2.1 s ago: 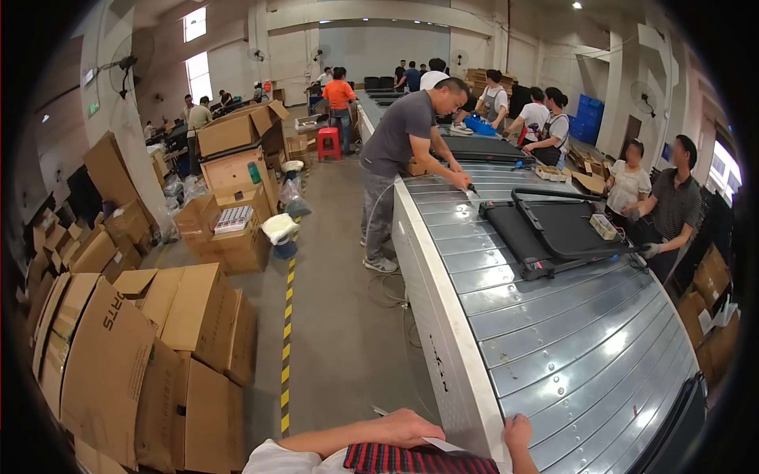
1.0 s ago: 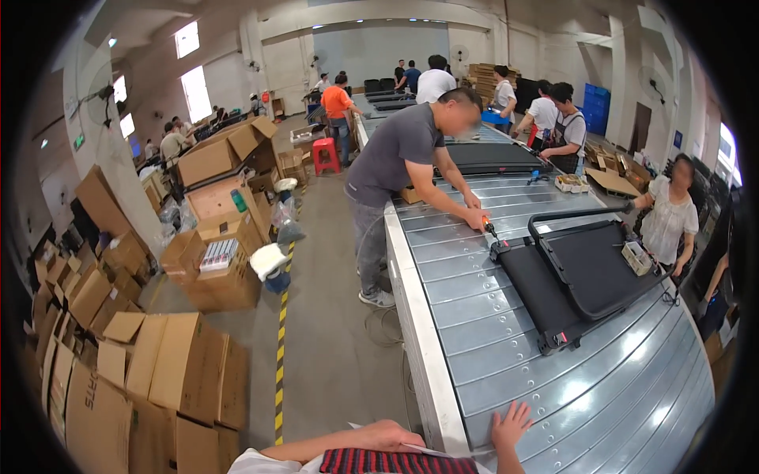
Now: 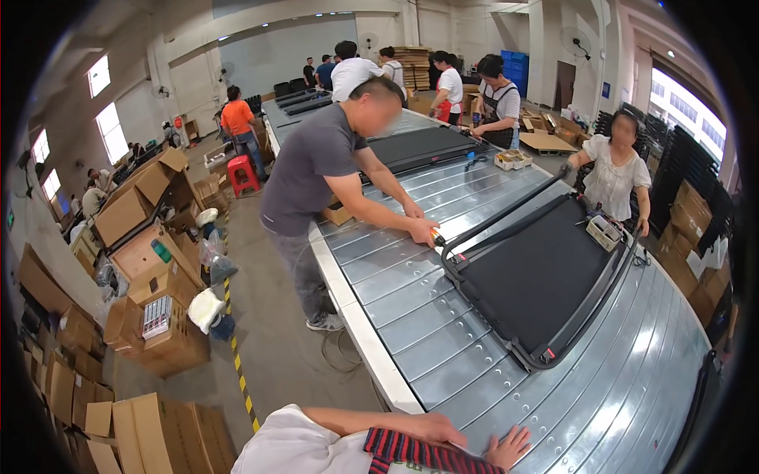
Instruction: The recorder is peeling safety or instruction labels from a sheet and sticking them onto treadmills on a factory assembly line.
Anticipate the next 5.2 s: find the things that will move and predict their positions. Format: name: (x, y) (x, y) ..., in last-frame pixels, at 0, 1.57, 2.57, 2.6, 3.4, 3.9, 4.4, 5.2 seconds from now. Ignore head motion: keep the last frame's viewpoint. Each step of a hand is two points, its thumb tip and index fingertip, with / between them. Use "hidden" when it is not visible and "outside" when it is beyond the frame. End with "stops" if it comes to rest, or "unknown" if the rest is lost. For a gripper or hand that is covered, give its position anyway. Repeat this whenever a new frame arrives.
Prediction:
white backing sheets of warning and QR labels: (465, 453) (466, 443) (463, 432) (463, 432) (461, 428) (452, 412) (454, 410) (446, 404)
left hand: (452, 454)/(461, 449) (457, 444)/(461, 442) (454, 436)/(452, 432) (454, 436)/(452, 433) (452, 429)/(451, 426) (439, 415)/(442, 413) (439, 412)/(443, 411) (437, 405)/(438, 404)
right hand: (494, 439)/(518, 429) (475, 427)/(500, 415) (475, 430)/(504, 418) (475, 430)/(504, 418) (482, 423)/(508, 416) (465, 415)/(492, 402) stops

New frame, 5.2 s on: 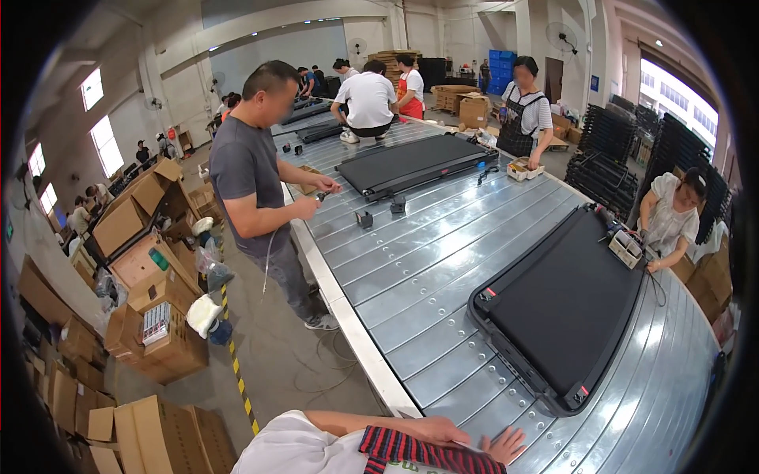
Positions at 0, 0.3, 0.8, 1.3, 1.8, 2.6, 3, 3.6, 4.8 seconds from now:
white backing sheets of warning and QR labels: (471, 448) (468, 446) (464, 442) (464, 441) (461, 437) (477, 414) (478, 383) (481, 374) (542, 419)
left hand: (462, 450)/(461, 448) (459, 448)/(459, 445) (456, 443)/(456, 441) (453, 440)/(454, 439) (451, 436)/(453, 436) (459, 399)/(464, 396) (464, 362)/(471, 359) (480, 348)/(487, 351) (538, 438)/(538, 434)
right hand: (483, 442)/(513, 429) (484, 441)/(512, 429) (486, 442)/(511, 431) (488, 445)/(513, 433) (492, 448)/(517, 438) (493, 452)/(517, 440) (520, 421)/(519, 418) (504, 371)/(506, 370) (531, 443)/(527, 445)

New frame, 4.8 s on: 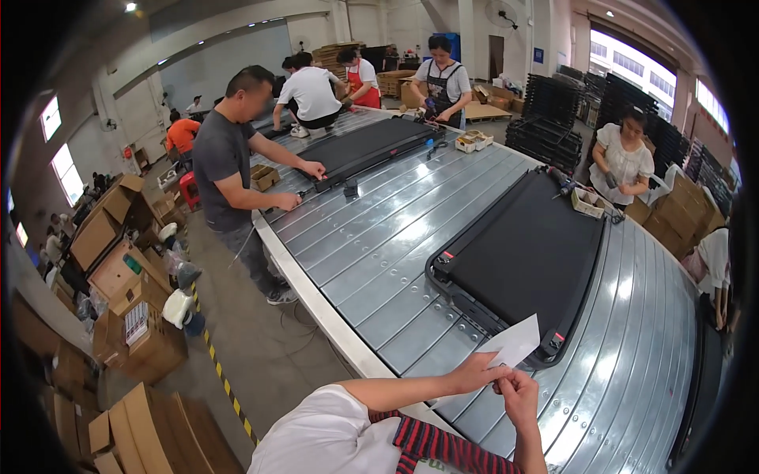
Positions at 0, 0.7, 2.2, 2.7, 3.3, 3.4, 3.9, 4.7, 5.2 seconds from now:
white backing sheets of warning and QR labels: (508, 351) (499, 360) (472, 341) (453, 342) (513, 387) (518, 396) (518, 416) (525, 348) (526, 347)
red and black warning label: hidden hidden hidden (441, 361) hidden hidden hidden (573, 338) (566, 337)
left hand: (507, 369)/(507, 367) (496, 355)/(496, 354) (479, 342)/(484, 341) (467, 340)/(471, 338) (489, 401)/(488, 398) (502, 407)/(501, 405) (512, 412)/(510, 411) (536, 346)/(544, 346) (547, 341)/(549, 340)
right hand: (502, 378)/(499, 380) (491, 366)/(490, 369) (463, 347)/(463, 342) (449, 366)/(450, 363) (513, 409)/(537, 376) (516, 418)/(538, 386) (531, 416)/(545, 390) (579, 338)/(579, 344) (572, 335)/(573, 339)

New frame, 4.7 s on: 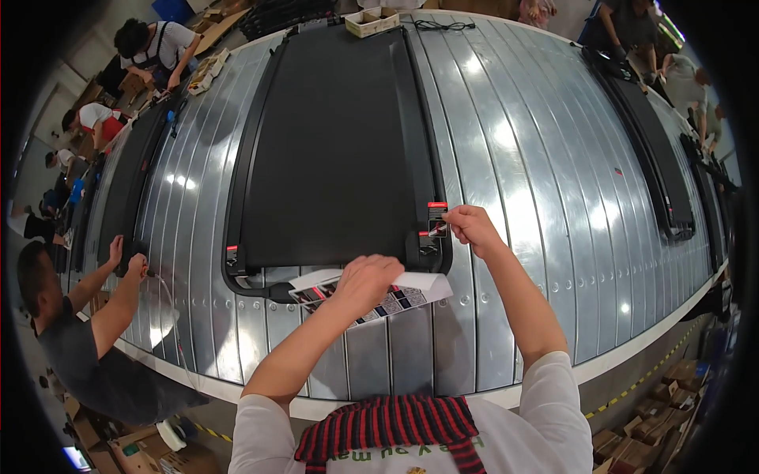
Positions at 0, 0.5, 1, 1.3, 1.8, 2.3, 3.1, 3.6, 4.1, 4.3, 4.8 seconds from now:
white backing sheets of warning and QR labels: (374, 296) (380, 279) (380, 282) (380, 282) (381, 282) (381, 281) (334, 275) (253, 339) (207, 366) (201, 364) (199, 354)
left hand: (387, 280)/(397, 273) (402, 249)/(405, 245) (403, 250)/(410, 244) (403, 250)/(410, 244) (406, 250)/(411, 245) (407, 251)/(413, 246) (301, 246)/(311, 236) (205, 325)/(217, 303) (183, 348)/(193, 338) (183, 341)/(192, 333) (185, 337)/(198, 330)
right hand: (446, 214)/(451, 221) (435, 208)/(439, 213) (433, 208)/(436, 213) (434, 208)/(437, 212) (433, 208)/(436, 212) (431, 210)/(437, 214) (441, 207)/(431, 200) (291, 312)/(285, 302) (203, 345)/(197, 328) (194, 352)/(188, 337) (198, 354)/(194, 342)

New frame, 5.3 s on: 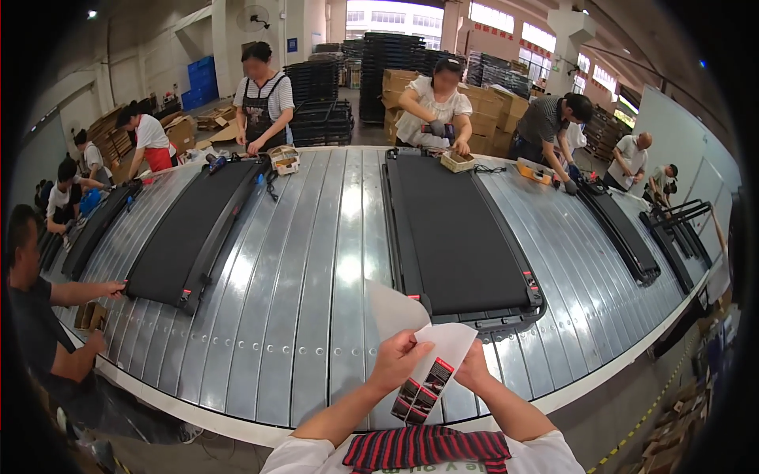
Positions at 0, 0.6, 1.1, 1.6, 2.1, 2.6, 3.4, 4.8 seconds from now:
white backing sheets of warning and QR labels: (427, 361) (410, 354) (380, 357) (389, 353) (391, 370) (384, 370) (372, 364) (388, 328)
blue and white QR code label: hidden hidden (428, 332) (377, 357) (389, 371) (410, 330) (427, 292) (415, 294)
left hand: (428, 345)/(428, 340) (402, 344)/(402, 344) (373, 334)/(365, 336) (383, 336)/(376, 338) (399, 352)/(387, 348) (389, 367)/(382, 358) (373, 355)/(379, 354) (396, 316)/(397, 315)
right hand: (435, 354)/(435, 339) (423, 347)/(418, 340) (444, 323)/(440, 328) (390, 371)/(386, 364) (400, 361)/(394, 356) (421, 362)/(415, 319) (433, 292)/(434, 295) (421, 293)/(421, 295)

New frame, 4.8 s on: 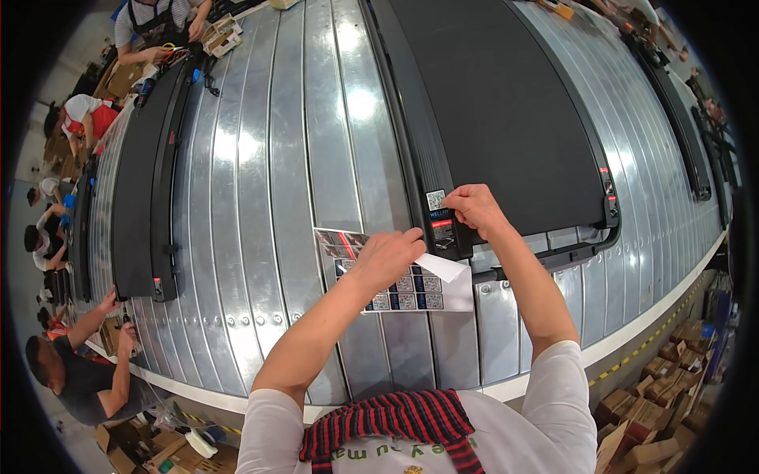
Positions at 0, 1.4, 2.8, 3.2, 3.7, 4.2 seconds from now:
white backing sheets of warning and QR labels: (397, 278) (398, 271) (406, 283) (403, 286) (403, 282) (385, 327)
left hand: (409, 254)/(410, 254) (411, 245)/(418, 241) (417, 252)/(419, 249) (415, 253)/(420, 249) (421, 248)/(424, 246) (403, 303)/(397, 298)
right hand: (447, 203)/(448, 205) (447, 203)/(448, 205) (443, 201)/(444, 203) (441, 205)/(441, 206) (445, 196)/(448, 197) (454, 204)/(457, 190)

